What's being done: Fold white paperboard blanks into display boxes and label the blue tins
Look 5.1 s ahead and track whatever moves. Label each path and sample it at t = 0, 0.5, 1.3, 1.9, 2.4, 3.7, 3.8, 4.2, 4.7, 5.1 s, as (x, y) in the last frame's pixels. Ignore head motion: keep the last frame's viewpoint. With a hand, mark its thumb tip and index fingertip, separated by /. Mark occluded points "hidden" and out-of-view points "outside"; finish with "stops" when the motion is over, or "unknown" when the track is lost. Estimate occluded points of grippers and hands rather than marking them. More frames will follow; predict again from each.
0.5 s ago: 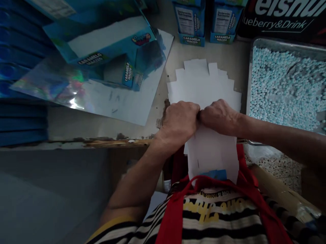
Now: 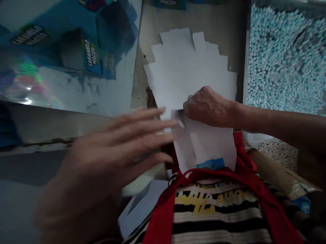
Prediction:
white and blue paperboard display box: (205, 139) (187, 112) (189, 114) (195, 114) (192, 112) (194, 123) (187, 116) (186, 116) (186, 114) (192, 112)
left hand: (173, 147)/(185, 131) (173, 135)/(179, 137) (184, 136)/(180, 133) (187, 123)/(179, 124) (190, 128)/(182, 122) (194, 90)/(189, 99) (190, 69)/(198, 81) (169, 155)/(160, 134) (169, 146)/(166, 120) (162, 120)/(168, 119)
right hand: (185, 120)/(193, 117) (213, 78)/(191, 86) (210, 142)/(216, 128) (213, 126)/(212, 126) (206, 137)/(206, 136) (222, 122)/(212, 124) (215, 123)/(208, 123) (205, 126)/(194, 128) (198, 117)/(193, 112) (200, 126)/(197, 118)

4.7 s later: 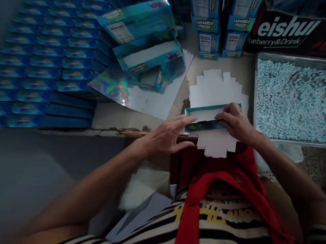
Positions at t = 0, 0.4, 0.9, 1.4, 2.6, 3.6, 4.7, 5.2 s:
white and blue paperboard display box: (211, 117) (214, 117) (211, 117) (215, 119) (220, 106) (219, 98) outside outside
left hand: (194, 141)/(198, 119) (194, 119)/(198, 120) (206, 129)/(205, 128) (213, 130)/(204, 131) (209, 126)/(207, 129) (208, 124)/(210, 127) (204, 98)/(198, 75) (197, 83)/(195, 80)
right hand: (219, 120)/(216, 117) (219, 129)/(217, 123) (220, 128)/(223, 126) (217, 128)/(226, 125) (221, 134)/(215, 130) (219, 127)/(215, 128) (235, 99)/(243, 77) (230, 78)/(230, 76)

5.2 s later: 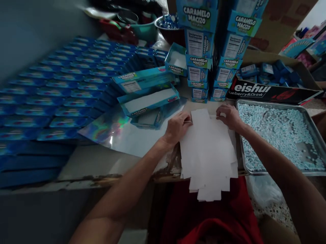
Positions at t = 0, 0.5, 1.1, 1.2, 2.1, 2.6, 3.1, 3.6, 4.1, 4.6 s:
white and blue paperboard display box: (208, 150) (215, 184) (215, 193) (214, 193) (224, 184) (221, 187) (222, 186) (222, 187) (224, 186) (221, 182)
left hand: (189, 122)/(188, 121) (160, 135)/(186, 126) (193, 162)/(195, 149) (197, 165)/(198, 153) (207, 143)/(210, 142) (210, 144)/(213, 147) (211, 146)/(214, 151) (203, 153)/(200, 140) (209, 151)/(214, 139) (209, 149)/(211, 148)
right hand: (218, 117)/(217, 116) (232, 147)/(226, 136) (226, 157)/(220, 150) (225, 158)/(218, 154) (224, 154)/(218, 142) (221, 144)/(215, 150) (223, 143)/(218, 147) (213, 151)/(213, 150) (217, 153)/(217, 147) (214, 147)/(213, 147)

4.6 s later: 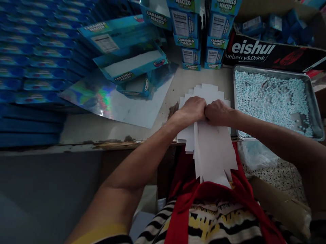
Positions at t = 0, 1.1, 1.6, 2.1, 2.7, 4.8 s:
white and blue paperboard display box: (214, 148) (204, 132) (206, 137) (207, 141) (212, 152) (205, 129)
left hand: (202, 118)/(204, 118) (186, 124)/(179, 116) (195, 133)/(199, 109) (198, 125)/(193, 102) (191, 120)/(194, 119) (193, 135)/(194, 137)
right hand: (208, 117)/(207, 118) (202, 111)/(197, 106) (221, 123)/(216, 113) (214, 123)/(211, 119) (218, 127)/(213, 128) unknown

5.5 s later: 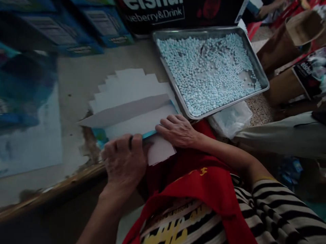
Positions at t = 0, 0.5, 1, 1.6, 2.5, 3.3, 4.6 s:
white and blue paperboard display box: (135, 123) (134, 126) (135, 141) (131, 128) (138, 128) hidden hidden
white and blue paperboard display box: hidden hidden hidden hidden hidden (149, 118) (169, 142)
left hand: (150, 144)/(146, 141) (146, 139)/(139, 146) (119, 120)/(116, 126) (126, 136)/(132, 138) (138, 145)/(140, 144) (125, 102)/(103, 72) (101, 132)/(104, 108)
right hand: (161, 133)/(159, 130) (145, 134)/(159, 128) (157, 116)/(144, 124) (152, 122)/(147, 126) (157, 138)/(152, 133) (154, 100)/(152, 71) (156, 104)/(151, 105)

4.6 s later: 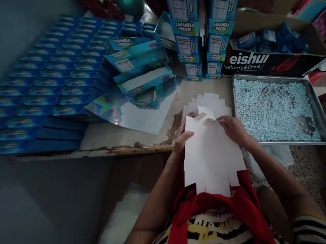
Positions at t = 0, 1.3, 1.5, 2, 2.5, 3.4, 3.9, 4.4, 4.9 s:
white and blue paperboard display box: (211, 152) (219, 156) (218, 157) (221, 156) (198, 137) (208, 149) (209, 158) stops
left hand: (193, 130)/(198, 116) (209, 122)/(210, 124) (206, 131)/(209, 127) (201, 133)/(197, 120) (163, 140)/(166, 133) unknown
right hand: (221, 122)/(216, 121) (219, 121)/(215, 117) (211, 123)/(212, 122) (209, 125)/(210, 124) (223, 127)/(224, 125) (216, 126)/(211, 119) (221, 139)/(218, 128) (223, 139)/(222, 126) (217, 136)/(210, 128)

